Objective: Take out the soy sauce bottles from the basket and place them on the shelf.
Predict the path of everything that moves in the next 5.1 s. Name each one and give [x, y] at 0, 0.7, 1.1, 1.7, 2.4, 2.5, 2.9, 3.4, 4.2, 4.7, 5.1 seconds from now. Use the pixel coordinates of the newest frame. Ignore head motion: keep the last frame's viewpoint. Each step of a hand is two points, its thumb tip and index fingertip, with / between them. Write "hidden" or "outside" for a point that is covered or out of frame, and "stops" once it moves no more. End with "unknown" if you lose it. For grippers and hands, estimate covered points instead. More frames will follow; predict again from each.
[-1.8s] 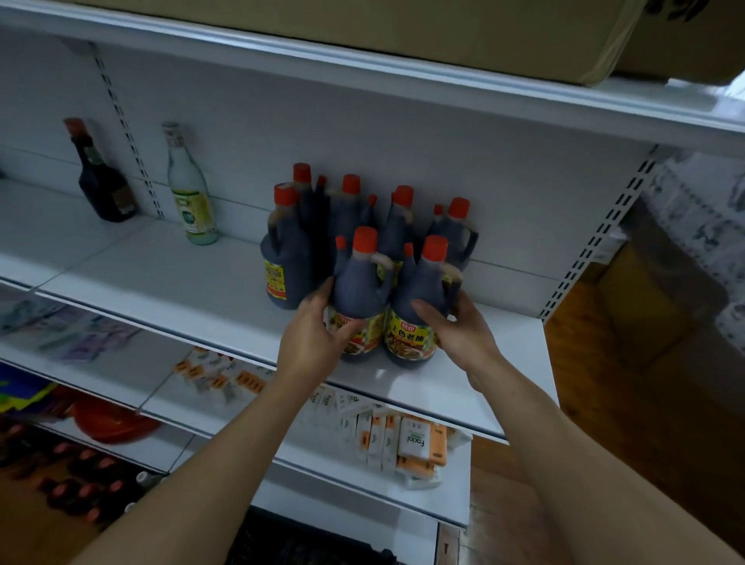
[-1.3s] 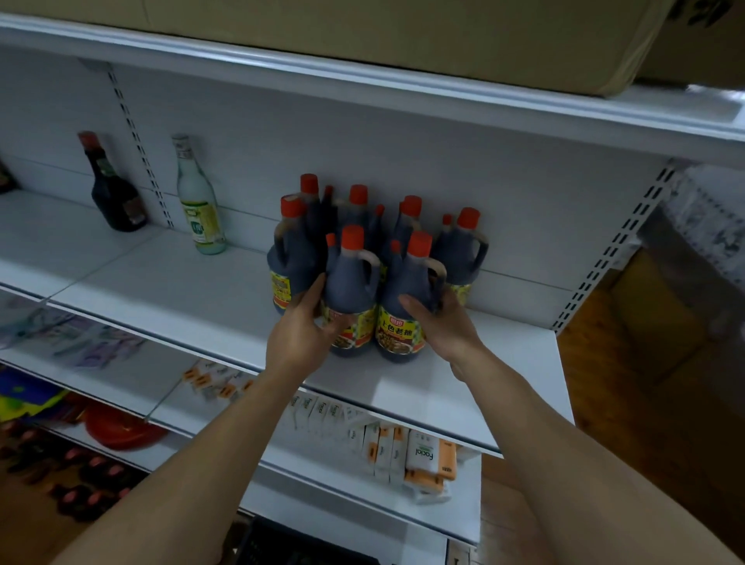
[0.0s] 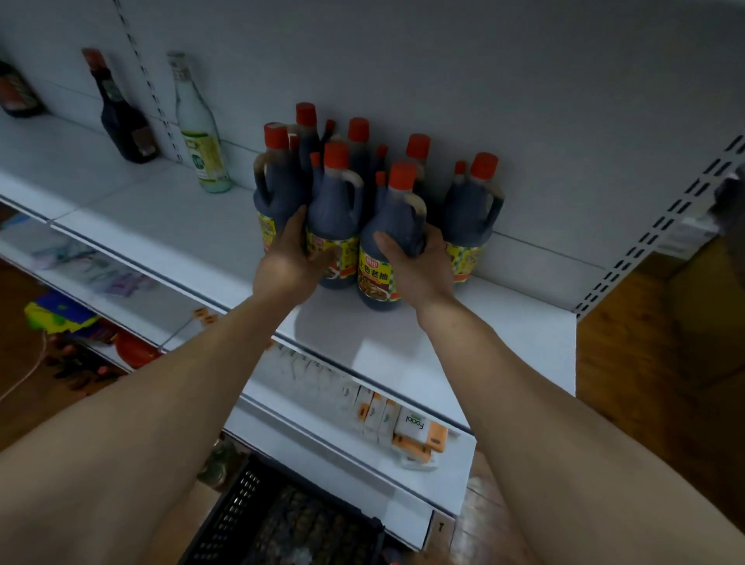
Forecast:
large red-capped soy sauce jug: hidden outside outside outside outside outside outside outside [465, 446] [494, 335] [484, 300]
left hand: [332, 247]/[309, 208] [363, 454]/[352, 446] outside outside outside outside outside outside [432, 316]/[439, 314] [452, 256]/[456, 251] [415, 259]/[404, 240]
right hand: [376, 234]/[411, 222] [384, 312]/[398, 314] [383, 490]/[389, 471] outside outside outside outside outside [498, 340]/[493, 346] [470, 322]/[503, 291] [445, 306]/[486, 267]

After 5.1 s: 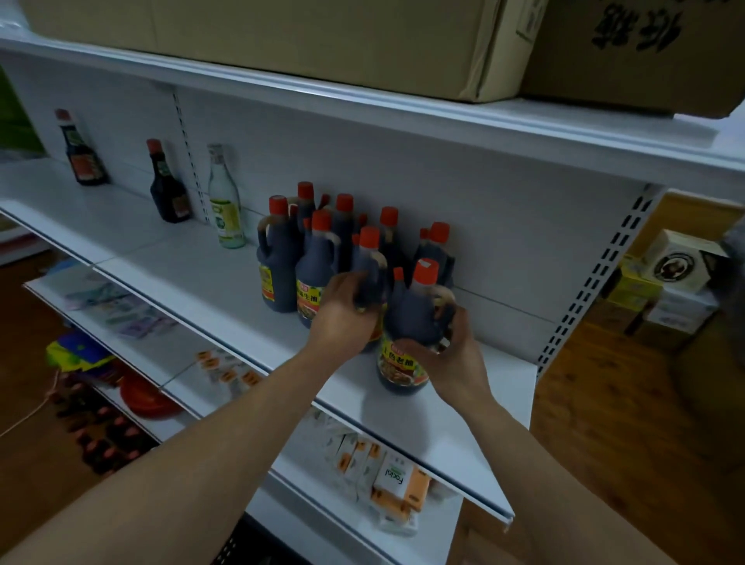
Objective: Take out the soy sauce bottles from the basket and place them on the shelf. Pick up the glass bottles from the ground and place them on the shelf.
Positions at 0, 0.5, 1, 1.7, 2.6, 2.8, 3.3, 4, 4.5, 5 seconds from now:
large red-capped soy sauce jug: [412, 330] [414, 312] [413, 312] hidden hidden hidden hidden hidden hidden [318, 280]
clear glass bottle with yellow label: hidden hidden hidden hidden [140, 487] [140, 487] [140, 487] [132, 483] [61, 404] outside
clear glass bottle with yellow label: hidden hidden hidden hidden [160, 503] [160, 503] [160, 503] [148, 498] [74, 423] outside
left hand: [374, 302]/[367, 287] [351, 325]/[365, 290] [329, 342]/[336, 313] outside [7, 464]/[21, 465] [53, 457]/[63, 458] [111, 493]/[120, 488] [126, 484]/[139, 476] [57, 401]/[69, 400] outside
right hand: [396, 342]/[433, 312] [396, 321]/[435, 298] [399, 322]/[435, 304] outside/[27, 470] [77, 397]/[96, 399] [99, 410]/[113, 412] [134, 471]/[148, 471] [140, 490]/[149, 487] [65, 415]/[75, 413] [2, 271]/[5, 270]

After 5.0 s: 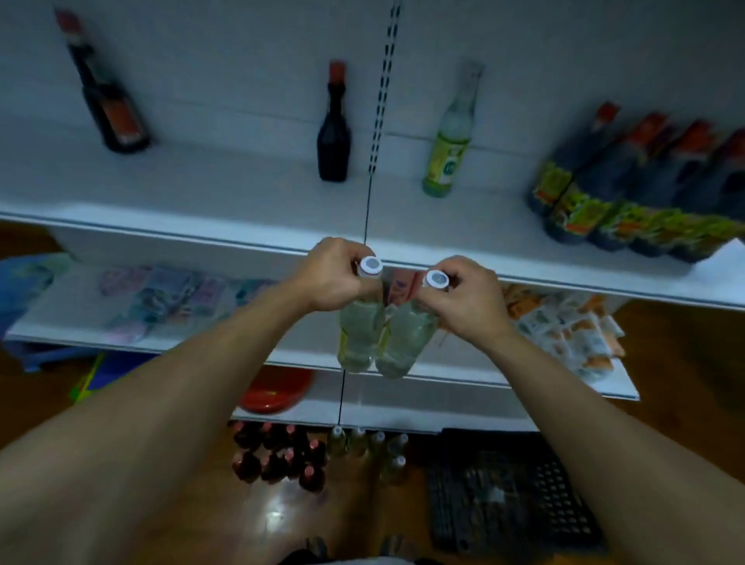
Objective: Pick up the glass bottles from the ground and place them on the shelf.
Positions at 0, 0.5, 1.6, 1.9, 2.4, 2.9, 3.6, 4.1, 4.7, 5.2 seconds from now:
clear glass bottle with yellow label: [361, 320] [410, 216] [442, 155] [431, 132] [435, 119] [438, 118] [443, 84] stops
clear glass bottle with yellow label: [409, 327] [475, 217] [501, 166] [503, 149] [490, 137] [492, 138] [499, 128] stops
left hand: [377, 286]/[369, 284] [434, 154]/[411, 161] [462, 150]/[435, 130] [450, 124]/[420, 112] [443, 119]/[421, 112] [443, 123]/[414, 120] [441, 350]/[430, 360] [400, 438]/[392, 443] [385, 442]/[381, 427] [384, 444]/[387, 436]
right hand: [418, 291]/[424, 288] [503, 152]/[522, 159] [496, 139]/[505, 144] [499, 119]/[506, 127] [482, 119]/[495, 123] [490, 133]/[515, 134] [483, 263]/[482, 268] [432, 410]/[432, 407] [396, 453]/[399, 448] [404, 456]/[410, 463]

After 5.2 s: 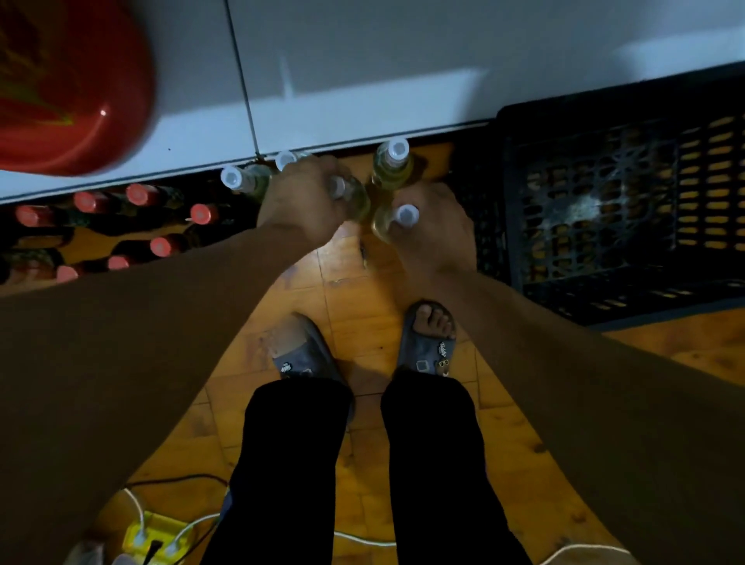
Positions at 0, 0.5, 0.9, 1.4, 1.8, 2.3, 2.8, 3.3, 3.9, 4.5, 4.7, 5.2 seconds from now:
clear glass bottle with yellow label: [348, 195] [203, 148] hidden hidden hidden hidden hidden hidden hidden hidden hidden hidden
clear glass bottle with yellow label: [395, 219] [514, 230] hidden hidden hidden hidden hidden hidden hidden hidden hidden hidden

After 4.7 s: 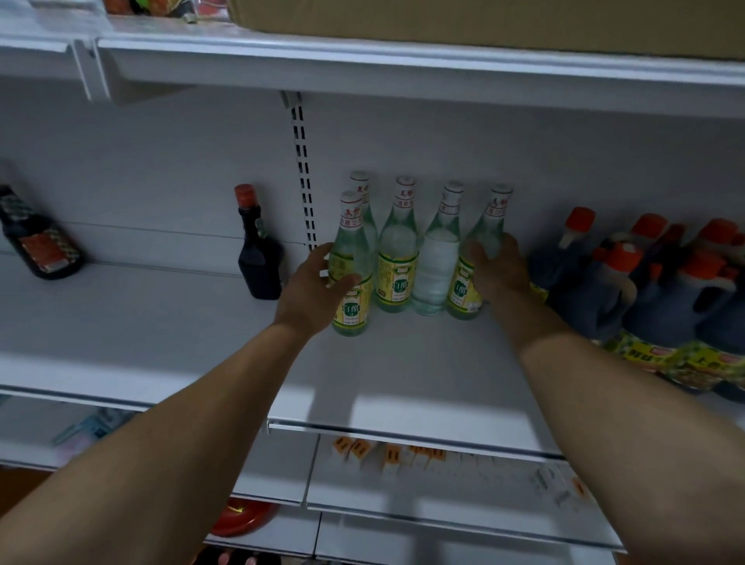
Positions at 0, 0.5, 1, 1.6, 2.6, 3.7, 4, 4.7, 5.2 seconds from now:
clear glass bottle with yellow label: outside outside outside outside outside outside outside [330, 412] [382, 341]
clear glass bottle with yellow label: outside outside outside outside outside outside outside [409, 420] [442, 351]
left hand: [359, 277]/[344, 251] [354, 306]/[338, 298] [339, 538]/[324, 541] outside outside/[336, 564] outside [266, 562]/[271, 545] [357, 322]/[352, 316] [406, 271]/[403, 263]
right hand: [468, 241]/[492, 239] [470, 263]/[485, 278] [402, 425]/[403, 451] outside outside outside outside/[340, 543] [421, 317]/[420, 311] [449, 265]/[448, 273]

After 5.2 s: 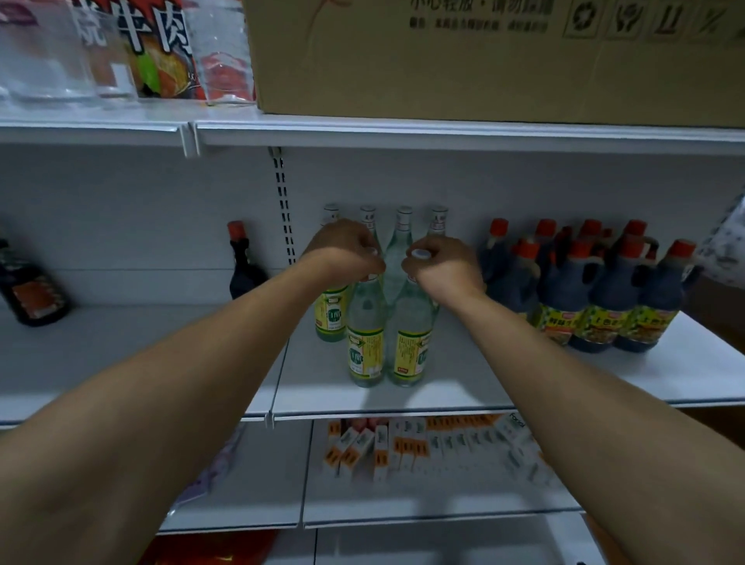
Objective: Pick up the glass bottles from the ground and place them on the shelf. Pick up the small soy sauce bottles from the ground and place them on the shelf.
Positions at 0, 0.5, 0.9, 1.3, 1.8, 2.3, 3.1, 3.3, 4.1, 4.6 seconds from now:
clear glass bottle with yellow label: [365, 323] [367, 316] [365, 306] [363, 292] [364, 284] [364, 279] [363, 282] [363, 282] hidden hidden
clear glass bottle with yellow label: [411, 323] [411, 314] [406, 304] [403, 291] [399, 279] [399, 279] [398, 282] [394, 283] hidden hidden
left hand: [378, 265]/[375, 262] [384, 318]/[335, 264] [370, 327]/[306, 276] [364, 321]/[335, 281] [372, 307]/[327, 280] [366, 300]/[318, 285] [344, 326]/[327, 322] [322, 366]/[317, 370] outside outside
right hand: [408, 258]/[407, 265] [399, 306]/[418, 291] [393, 322]/[416, 306] [391, 305]/[410, 293] [388, 293]/[405, 283] [388, 294]/[406, 282] [393, 300]/[415, 296] [372, 321]/[385, 327] [283, 537]/[288, 542] outside

